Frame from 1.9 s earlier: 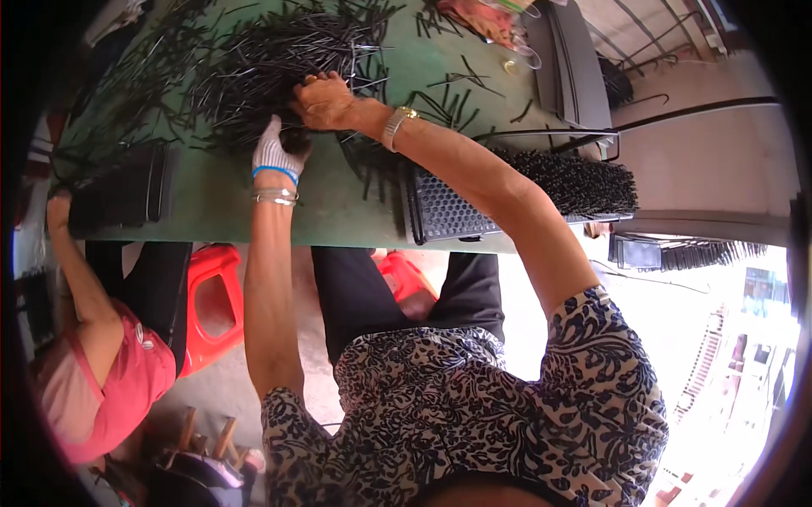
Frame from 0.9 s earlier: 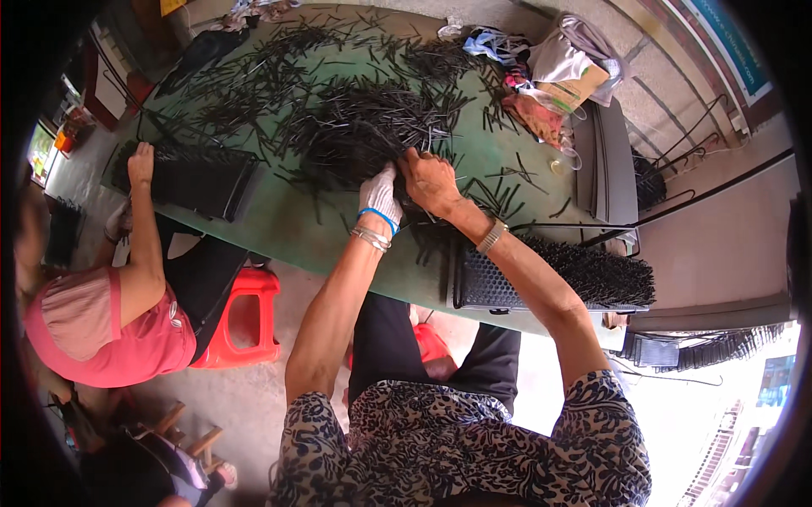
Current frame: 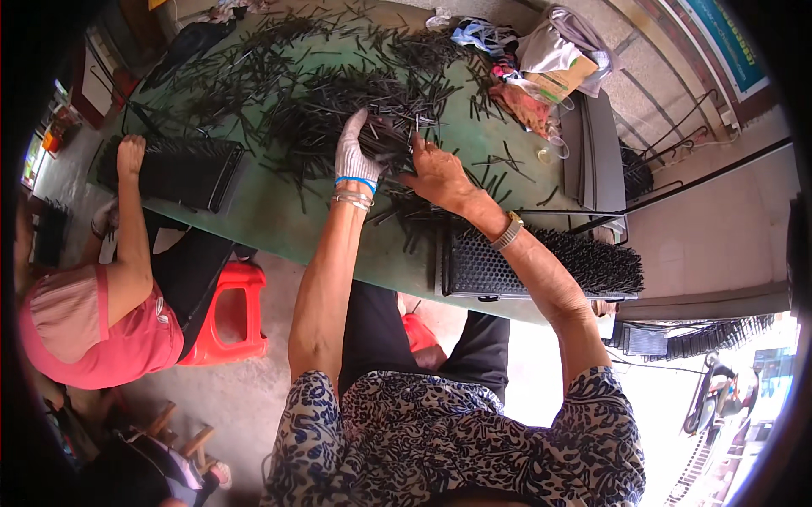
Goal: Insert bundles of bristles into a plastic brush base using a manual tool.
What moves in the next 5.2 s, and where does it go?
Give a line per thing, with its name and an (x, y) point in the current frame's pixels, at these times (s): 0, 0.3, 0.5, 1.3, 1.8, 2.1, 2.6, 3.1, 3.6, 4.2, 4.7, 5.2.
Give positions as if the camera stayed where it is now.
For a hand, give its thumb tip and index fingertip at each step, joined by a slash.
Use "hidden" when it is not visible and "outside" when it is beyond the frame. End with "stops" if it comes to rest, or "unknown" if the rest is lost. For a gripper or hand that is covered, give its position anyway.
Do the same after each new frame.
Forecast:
bundle of black bristles: (384, 146) (380, 139) (371, 137) (372, 171) (394, 174) (396, 186) (392, 191) (365, 199) (321, 193) (336, 240) (350, 240) (371, 223)
left hand: (361, 109)/(376, 111) (358, 103)/(371, 107) (350, 98)/(358, 105) (365, 137)/(367, 139) (402, 182)/(388, 163) (411, 190)/(389, 167) (410, 193)/(390, 172) (355, 170)/(358, 172) (301, 164)/(308, 167) (319, 209)/(323, 210) (338, 214)/(345, 210) (374, 202)/(373, 199)
right hand: (394, 178)/(415, 133) (421, 164)/(425, 156) (434, 169)/(435, 155) (425, 166)/(409, 140) (370, 165)/(382, 157) (391, 160)/(391, 162) (396, 163)/(388, 162) (408, 224)/(404, 215) (372, 239)/(376, 230) (364, 223)/(367, 212) (367, 215)/(384, 204) (388, 204)/(396, 197)

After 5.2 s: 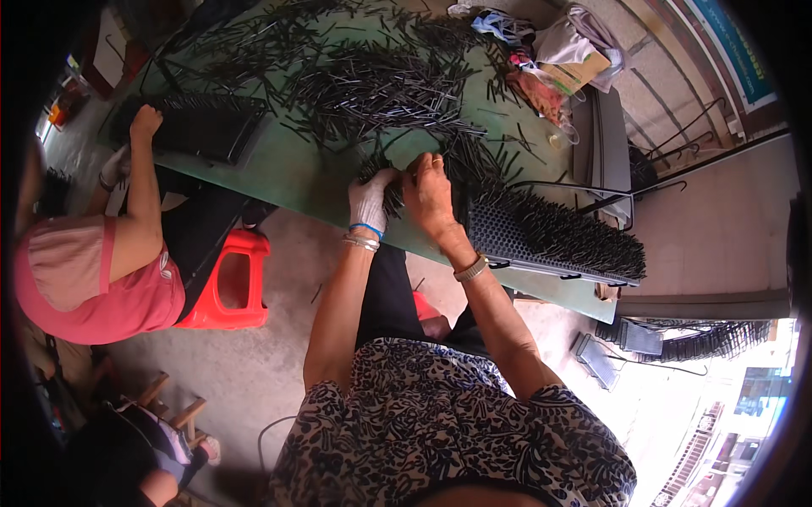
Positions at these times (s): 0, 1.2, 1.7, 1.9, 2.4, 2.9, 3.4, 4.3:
bundle of black bristles: (386, 188) (412, 203) (424, 221) (425, 220) (441, 228) (430, 234) (449, 272) (462, 280)
left hand: (390, 167)/(388, 164) (399, 175)/(406, 176) (414, 185)/(420, 193) (416, 186)/(421, 193) (434, 194)/(434, 193) (425, 204)/(428, 205) (457, 257)/(462, 259) (477, 281)/(476, 281)
right hand: (403, 170)/(412, 164) (518, 197)/(519, 193) (487, 204)/(491, 198) (480, 219)/(484, 217) (445, 257)/(450, 254) (500, 246)/(499, 247) (511, 208)/(520, 208) (494, 202)/(495, 193)

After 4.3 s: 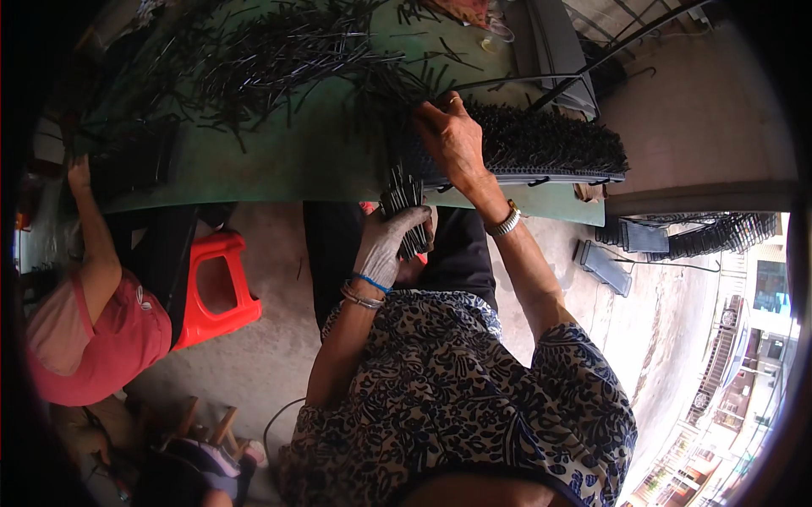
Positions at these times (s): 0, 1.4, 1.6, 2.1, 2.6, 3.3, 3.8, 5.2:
left hand: (422, 210)/(424, 210) (424, 199)/(427, 197) (421, 197)/(425, 197) (417, 192)/(425, 191) (411, 191)/(416, 188) (401, 192)/(402, 184) (410, 194)/(413, 192) (422, 191)/(428, 189)
right hand: (421, 122)/(420, 112) (439, 120)/(441, 114) (425, 127)/(426, 115) (422, 174)/(425, 176) (431, 166)/(430, 168) (454, 108)/(455, 106) (438, 118)/(437, 109) (454, 120)/(458, 115)

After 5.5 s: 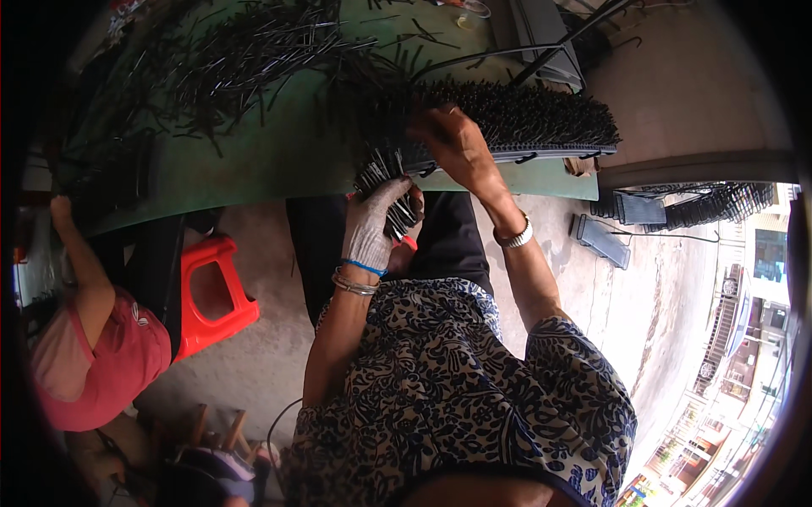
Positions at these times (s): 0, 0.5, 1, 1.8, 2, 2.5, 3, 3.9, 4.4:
bundle of black bristles: (391, 193) (392, 195) (397, 192) (397, 196) (397, 194) (397, 197) (400, 194) (401, 196) (407, 197)
right hand: (417, 131)/(415, 119) (443, 117)/(444, 116) (435, 106)/(435, 99) (461, 94)/(465, 92) (443, 106)/(443, 98) (424, 160)/(422, 158) (460, 97)/(466, 93) (444, 122)/(448, 111) (478, 110)/(481, 109)

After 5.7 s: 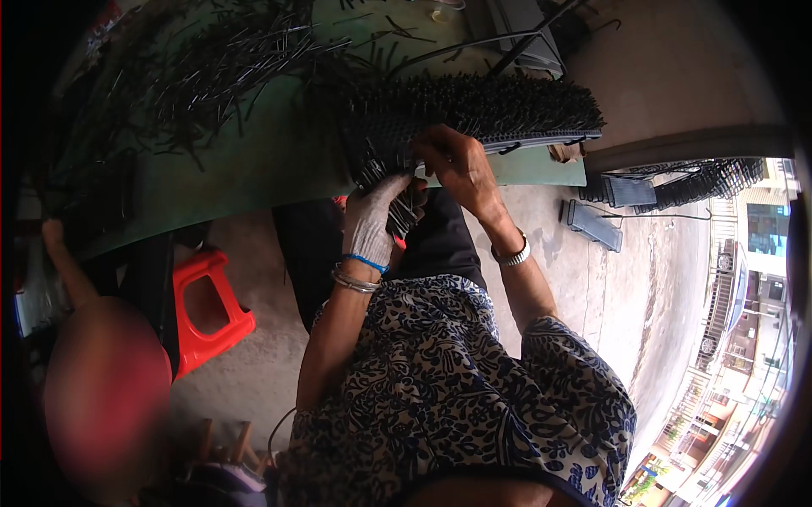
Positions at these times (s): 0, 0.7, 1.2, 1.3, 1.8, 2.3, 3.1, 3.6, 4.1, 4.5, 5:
left hand: (403, 174)/(409, 173) (403, 180)/(403, 181) (404, 179)/(407, 179) (405, 180)/(408, 180) (408, 178)/(411, 177) (414, 177)/(418, 177) (406, 176)/(414, 174) (409, 179)/(416, 178) (413, 182)/(417, 181) stops
right hand: (419, 148)/(417, 150) (461, 100)/(462, 96) (433, 136)/(433, 129) (427, 155)/(423, 154) (453, 111)/(454, 107) (426, 161)/(421, 157) (466, 116)/(470, 112) (466, 119)/(468, 115) (451, 124)/(451, 112) (446, 126)/(445, 112) (446, 159)/(443, 154)

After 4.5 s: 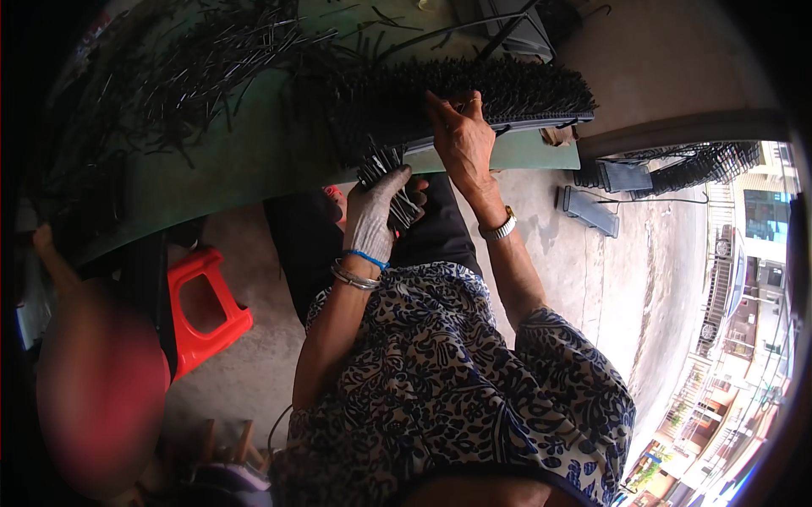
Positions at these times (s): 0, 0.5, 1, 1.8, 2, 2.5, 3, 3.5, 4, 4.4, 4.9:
bundle of black bristles: (392, 188) (392, 189) (395, 187) (396, 188) (396, 188) (393, 187) (375, 183) (350, 183) (347, 188) (350, 190) (343, 185)
left hand: (406, 170)/(409, 169) (403, 170)/(406, 166) (406, 170)/(412, 171) (408, 173)/(414, 176) (409, 172)/(415, 176) (409, 170)/(414, 168) (391, 170)/(394, 162) (366, 168)/(370, 160) (360, 167)/(363, 163) (352, 167)/(360, 166) (357, 161)/(357, 164)
right hand: (434, 111)/(432, 97) (435, 143)/(432, 139) (462, 106)/(467, 101) (445, 112)/(444, 104) (445, 111)/(446, 103) (413, 156)/(408, 152) (399, 146)/(396, 145) (366, 142)/(367, 145) (367, 142)/(366, 143) (370, 74)/(373, 72) (368, 74)/(369, 70)

